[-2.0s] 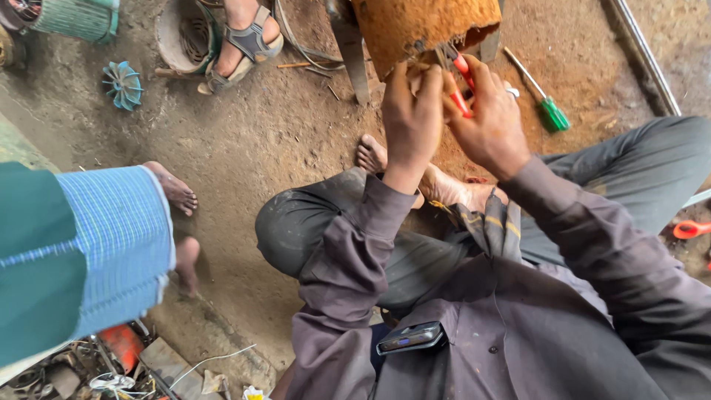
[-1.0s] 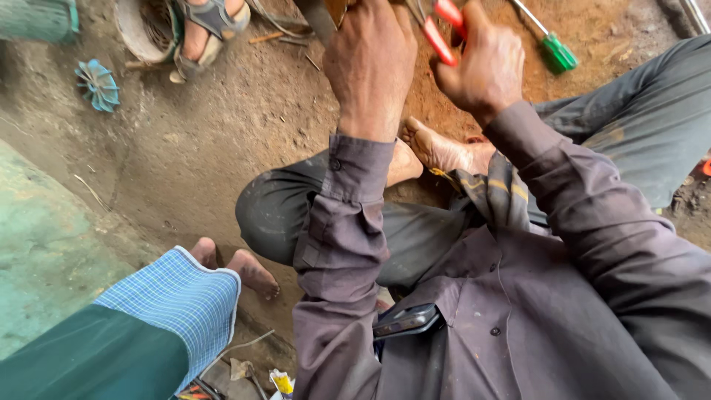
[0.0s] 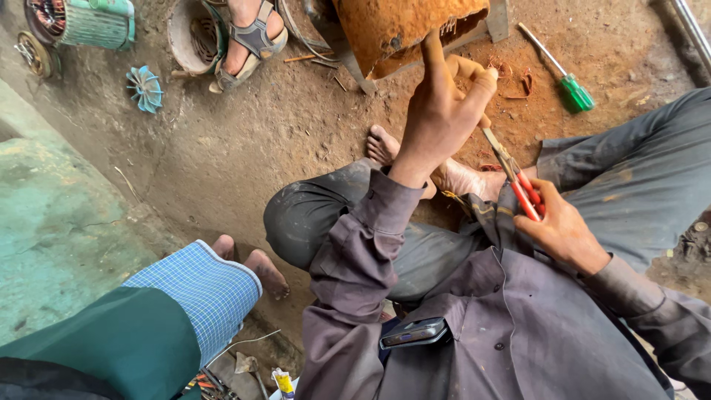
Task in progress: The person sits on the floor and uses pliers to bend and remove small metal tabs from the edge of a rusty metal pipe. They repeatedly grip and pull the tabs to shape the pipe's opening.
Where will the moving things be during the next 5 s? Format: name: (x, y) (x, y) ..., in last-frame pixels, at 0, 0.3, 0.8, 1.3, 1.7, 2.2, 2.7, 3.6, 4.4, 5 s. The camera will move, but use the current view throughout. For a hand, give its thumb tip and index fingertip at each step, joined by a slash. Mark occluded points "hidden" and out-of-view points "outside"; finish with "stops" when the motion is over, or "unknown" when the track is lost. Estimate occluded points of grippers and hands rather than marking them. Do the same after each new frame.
red-handled pliers: (512, 174) (514, 180) (521, 175) (507, 186) (501, 177) (543, 136) (508, 120) (465, 76) (497, 144) (513, 149)
left hand: (489, 75)/(442, 34) (460, 55)/(446, 60) (526, 80)/(462, 13) (445, 72)/(411, 49) (416, 47)/(446, 49) (416, 49)/(453, 53) (409, 52)/(427, 68) (410, 54)/(440, 46) (413, 63)/(441, 43) (466, 47)/(444, 42)
right hand: (518, 219)/(529, 179) (521, 225)/(530, 189) (527, 232)/(521, 199) (531, 244)/(516, 187) (531, 233)/(516, 168) (548, 212)/(539, 152) (524, 186)/(514, 125) (469, 125)/(466, 74) (494, 186)/(509, 147) (511, 196)/(530, 157)

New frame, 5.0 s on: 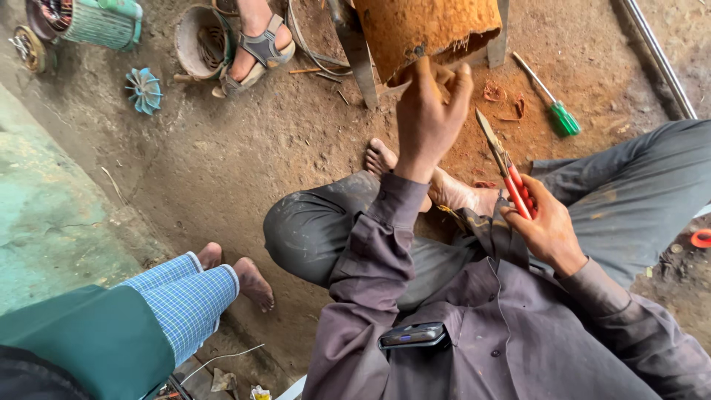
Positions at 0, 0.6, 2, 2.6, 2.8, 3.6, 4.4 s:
red-handled pliers: (505, 168) (506, 169) (484, 93) (463, 97) (462, 98) (470, 83) (456, 94)
left hand: (468, 68)/(448, 63) (453, 77)/(424, 63) (442, 70)/(461, 95) (450, 79)/(447, 53) (451, 83)/(446, 58) (447, 79)/(425, 58) (430, 62)/(418, 78)
right hand: (503, 211)/(521, 175) (504, 213)/(521, 177) (499, 142)/(466, 137) (462, 138)/(456, 102) (455, 137)/(451, 112) (473, 126)/(463, 126) (449, 119)/(455, 114)

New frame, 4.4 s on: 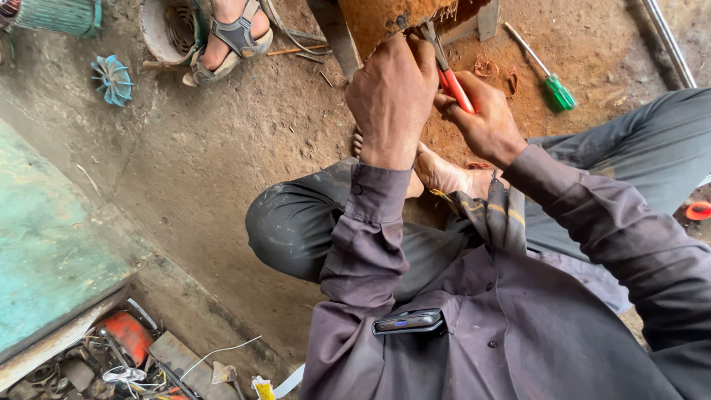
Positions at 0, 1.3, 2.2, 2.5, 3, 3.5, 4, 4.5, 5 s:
red-handled pliers: (446, 71) (502, 124) (459, 86) (456, 83) (448, 65) (446, 62) (491, 133) (505, 150) (509, 160)
left hand: (416, 37)/(405, 56) (432, 47)/(420, 68) (428, 43)/(419, 73) (429, 42)/(418, 69) (424, 51)/(413, 60) (418, 48)/(404, 53) (421, 59)/(399, 66) (456, 48)/(433, 40) (522, 38)/outside
right hand: (439, 99)/(445, 93) (490, 169)/(494, 160) (453, 122)/(463, 89) (451, 120)/(464, 86) (447, 105)/(455, 66) (445, 93)/(456, 79) (487, 172)/(494, 150) (502, 189)/(507, 169) (501, 190)/(505, 163)

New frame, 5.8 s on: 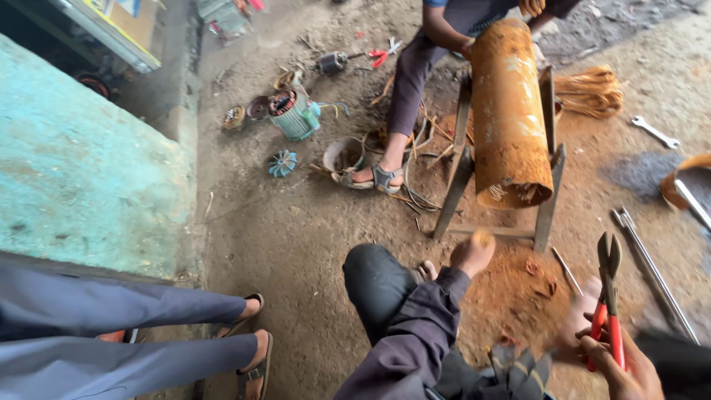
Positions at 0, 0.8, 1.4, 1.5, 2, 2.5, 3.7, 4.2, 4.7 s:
red-handled pliers: (608, 302) (571, 276) (545, 295) (537, 294) (521, 271) (511, 262) (503, 264) (512, 265) (517, 267)
left hand: (504, 223)/(495, 223) (480, 246)/(466, 247) (480, 255)/(469, 255) (500, 259)/(494, 254) (446, 270)/(444, 254) (504, 230)/(507, 232) (476, 208)/(465, 207) unknown
right hand: (578, 329)/(579, 302) (558, 303)/(571, 278) (548, 336)/(549, 307) (536, 334)/(535, 308) (523, 320)/(514, 289) (504, 294)/(502, 282) (493, 318)/(494, 307) (506, 312)/(506, 295) (507, 290)/(514, 273)

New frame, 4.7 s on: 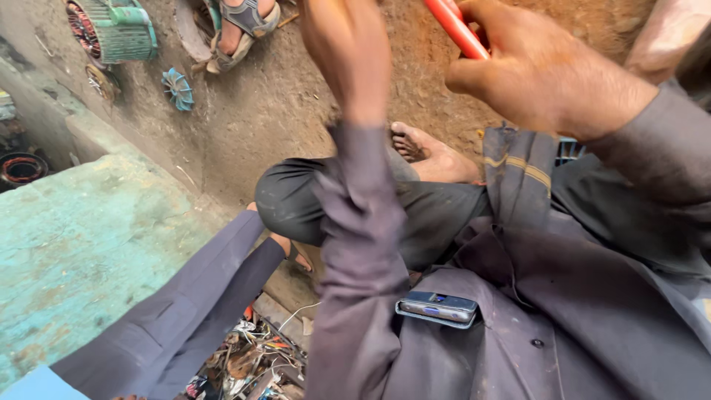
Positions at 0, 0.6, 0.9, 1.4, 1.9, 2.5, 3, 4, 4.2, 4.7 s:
red-handled pliers: (450, 22) (452, 57) hidden hidden hidden (501, 34) outside (495, 9) outside outside
right hand: (450, 78)/(455, 31) (396, 45)/(404, 34) (399, 42)/(395, 25) (369, 17)/(374, 11) (379, 15)/outside (531, 91)/(548, 42) (520, 64)/(519, 18) (508, 75)/(501, 25) (508, 76)/(498, 11) (530, 63)/(519, 6)

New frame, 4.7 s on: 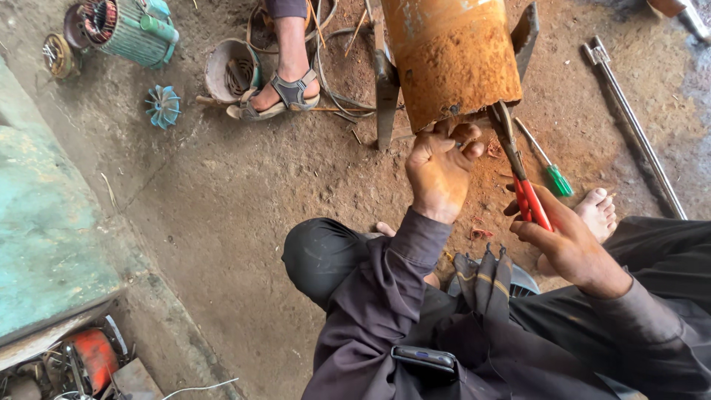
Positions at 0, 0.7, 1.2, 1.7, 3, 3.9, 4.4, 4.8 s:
red-handled pliers: (519, 173) (521, 176) (511, 172) (526, 180) (493, 173) (492, 179) (491, 157) (482, 154)
left hand: (447, 141)/(447, 124) (471, 123)/(457, 124) (469, 121)/(477, 124) (497, 126)/(495, 135) (465, 118)/(480, 139) (451, 154)/(458, 127) (466, 169)/(459, 149) (476, 164)/(460, 142)
right hand: (517, 228)/(511, 189) (517, 236)/(512, 201) (512, 233)/(502, 192) (527, 241)/(514, 200) (495, 220)/(486, 190) (495, 235)/(489, 194) (494, 205)/(485, 188) (476, 189)/(472, 161)

